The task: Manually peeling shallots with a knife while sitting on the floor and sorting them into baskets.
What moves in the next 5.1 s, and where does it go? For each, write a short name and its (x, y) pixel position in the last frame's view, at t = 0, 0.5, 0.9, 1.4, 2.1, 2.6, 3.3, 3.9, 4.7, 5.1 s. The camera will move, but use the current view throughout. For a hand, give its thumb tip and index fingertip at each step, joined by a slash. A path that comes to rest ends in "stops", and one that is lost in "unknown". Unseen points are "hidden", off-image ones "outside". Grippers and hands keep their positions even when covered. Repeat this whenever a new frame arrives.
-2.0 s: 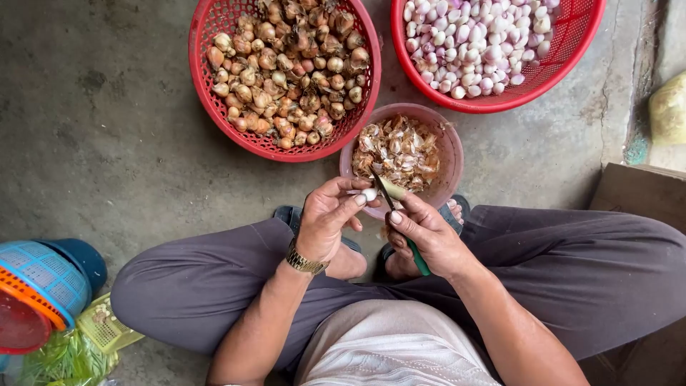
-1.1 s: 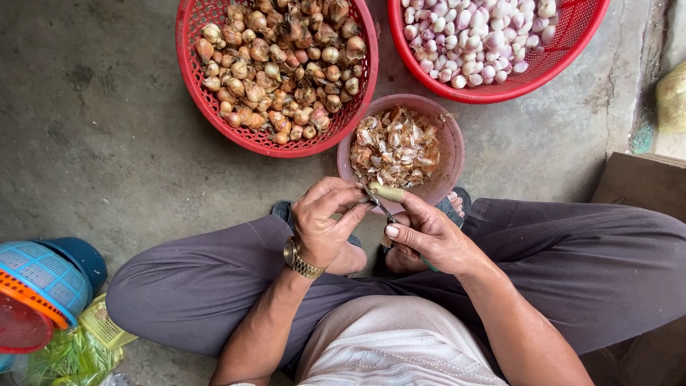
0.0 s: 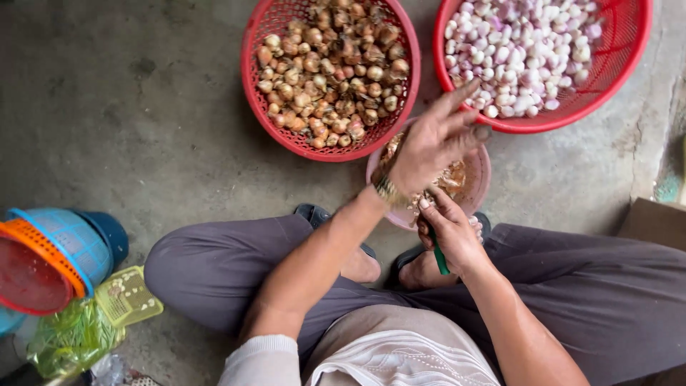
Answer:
green-handled knife: (433, 235) (409, 207) (405, 212) (434, 191) (433, 199) (424, 206) (410, 208) (416, 235) (409, 237) (410, 235)
orange-skinned shallot: hidden hidden hidden hidden hidden hidden (330, 131) (382, 200) (383, 209) (382, 212)
left hand: (487, 134)/(478, 77) (397, 191)/(384, 189) (394, 181)/(391, 177) (391, 179)/(389, 179) (383, 180)/(381, 182) (290, 119)/(282, 111) (338, 140)/(334, 122) (380, 211)/(383, 187) (383, 218)/(384, 200) (395, 228)/(385, 212)
right hand: (425, 202)/(419, 181) (399, 217)/(417, 187) (403, 223)/(414, 187) (423, 203)/(431, 164) (419, 213)/(441, 167) (411, 221)/(437, 176) (406, 223)/(405, 183) (415, 237)/(401, 190) (408, 251)/(396, 203) (407, 245)/(392, 208)

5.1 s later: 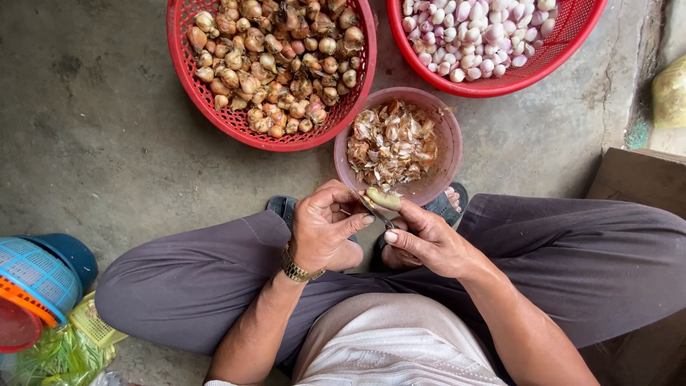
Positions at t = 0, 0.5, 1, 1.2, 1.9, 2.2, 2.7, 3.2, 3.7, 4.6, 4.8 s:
green-handled knife: (390, 226) (392, 223) (408, 209) (410, 211) (399, 226) (400, 219) (408, 210) (408, 209) (396, 221) (403, 213) (401, 214)
orange-skinned shallot: (359, 203) (362, 202) (367, 204) (364, 193) (368, 201) (370, 193) (364, 189) (366, 195) (363, 194) (369, 194) (370, 194)
left hand: (374, 219)/(363, 201) (374, 210)/(365, 195) (368, 216)/(366, 193) (364, 203)/(359, 179) (382, 212)/(364, 194) (373, 198)/(367, 178) (362, 195)/(357, 176) (359, 196)/(356, 180) (367, 198)/(355, 189) (358, 197)/(358, 187) (365, 199)/(357, 182)
right hand: (388, 236)/(369, 198) (391, 227)/(370, 197) (408, 205)/(392, 175) (403, 206)/(395, 164) (391, 222)/(376, 192) (397, 220)/(383, 192) (401, 204)/(397, 157) (404, 204)/(394, 168) (397, 220)/(377, 182) (400, 211)/(382, 179) (399, 212)/(382, 180)

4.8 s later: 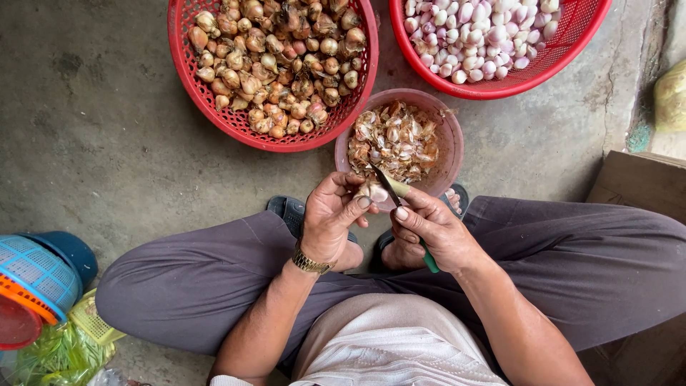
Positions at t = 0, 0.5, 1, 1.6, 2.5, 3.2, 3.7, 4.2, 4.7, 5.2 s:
green-handled knife: (403, 212) (403, 210) (402, 215) (401, 218) (402, 224) (420, 212) (408, 202) (399, 208) (399, 209) (394, 213)
orange-skinned shallot: (372, 192) (368, 190) (363, 194) (362, 195) (353, 207) (357, 187) (359, 172) (362, 185) stops
left hand: (367, 197)/(359, 180) (357, 196)/(360, 178) (369, 199)/(362, 182) (365, 201)/(364, 188) (379, 216)/(364, 204) (460, 105)/(459, 84) (364, 172)/(361, 141) (374, 192)/(365, 181) (368, 188)/(365, 176) (367, 192)/(358, 181)
right hand: (401, 211)/(383, 179) (401, 210)/(383, 178) (400, 217)/(384, 183) (400, 218)/(382, 186) (398, 228)/(380, 202) (411, 182)/(407, 163) (402, 193)/(398, 155) (398, 201)/(380, 171) (398, 203)/(381, 170) (389, 219)/(373, 178)

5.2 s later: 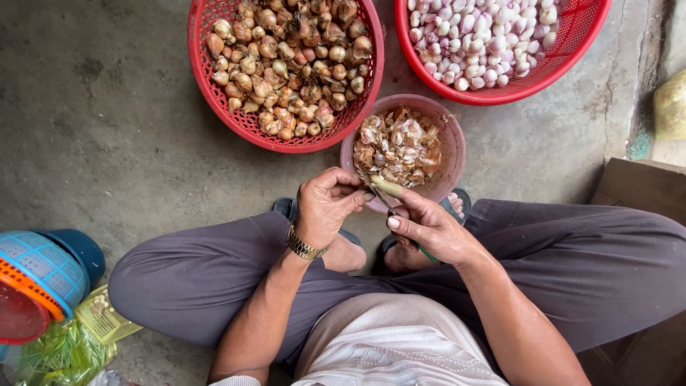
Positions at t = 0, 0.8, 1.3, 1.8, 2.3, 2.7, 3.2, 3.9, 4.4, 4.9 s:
green-handled knife: (396, 217) (407, 206) (415, 207) (425, 189) (428, 199) (427, 221) (418, 255) (421, 293) (389, 240) (391, 226)
orange-skinned shallot: (363, 188) (370, 184) (418, 135) hidden hidden hidden hidden hidden hidden hidden
tan-skinned shallot: hidden hidden hidden hidden hidden (335, 110) (371, 197) (381, 232) (359, 210) (361, 209)
left hand: (370, 197)/(361, 188) (371, 187)/(372, 176) (411, 132)/(422, 124) (469, 63)/(463, 17) (291, 118)/(290, 106) (327, 110)/(329, 95) (362, 205)/(367, 177) (384, 252)/(374, 214) (366, 229)/(354, 208) (379, 224)/(362, 214)
right hand: (390, 223)/(376, 182) (405, 201)/(394, 176) (412, 181)/(403, 162) (421, 179)/(420, 145) (423, 196)/(423, 145) (422, 209)/(417, 159) (419, 247)/(397, 205) (415, 308)/(404, 238) (393, 256)/(375, 209) (389, 236)/(373, 210)

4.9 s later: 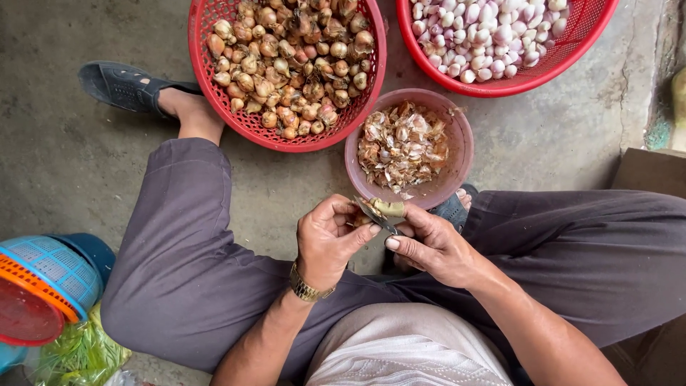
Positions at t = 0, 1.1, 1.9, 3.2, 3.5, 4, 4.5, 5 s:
green-handled knife: (394, 232) (395, 236) (412, 218) (400, 233) (401, 233) (401, 233) (401, 231) (400, 225)
tan-skinned shallot: (362, 214) (367, 207) (363, 195) (370, 201) (372, 202) (369, 208) stops
left hand: (382, 230)/(364, 219) (377, 215)/(373, 198) (365, 206)/(360, 183) (369, 210)/(366, 200) (369, 210)/(366, 198) (368, 213)/(364, 200) (369, 213)/(362, 198) (361, 212)/(365, 198)
right hand: (392, 243)/(375, 215) (387, 230)/(375, 202) (403, 205)/(405, 157) (403, 239)/(381, 188) (402, 239)/(379, 185) (400, 235)/(378, 192) (398, 236)/(380, 196) (401, 229)/(384, 197)

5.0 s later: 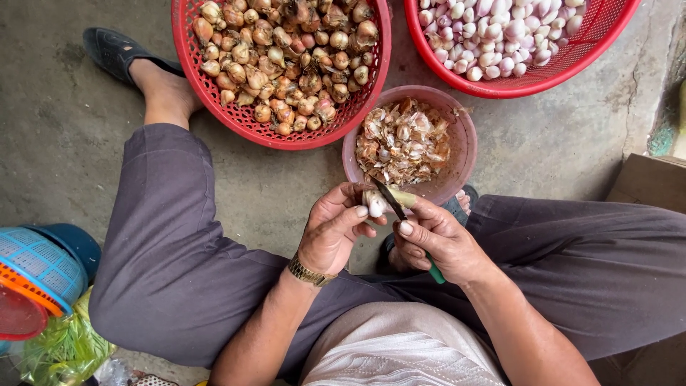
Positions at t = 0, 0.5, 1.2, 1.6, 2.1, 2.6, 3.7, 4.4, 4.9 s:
right hand: (406, 226)/(390, 192) (402, 232)/(389, 197) (391, 237)/(381, 194) (398, 233)/(382, 198) (409, 213)/(396, 178) (403, 219)/(391, 176) (404, 232)/(386, 194) (404, 230)/(389, 191) (394, 234)/(378, 197)

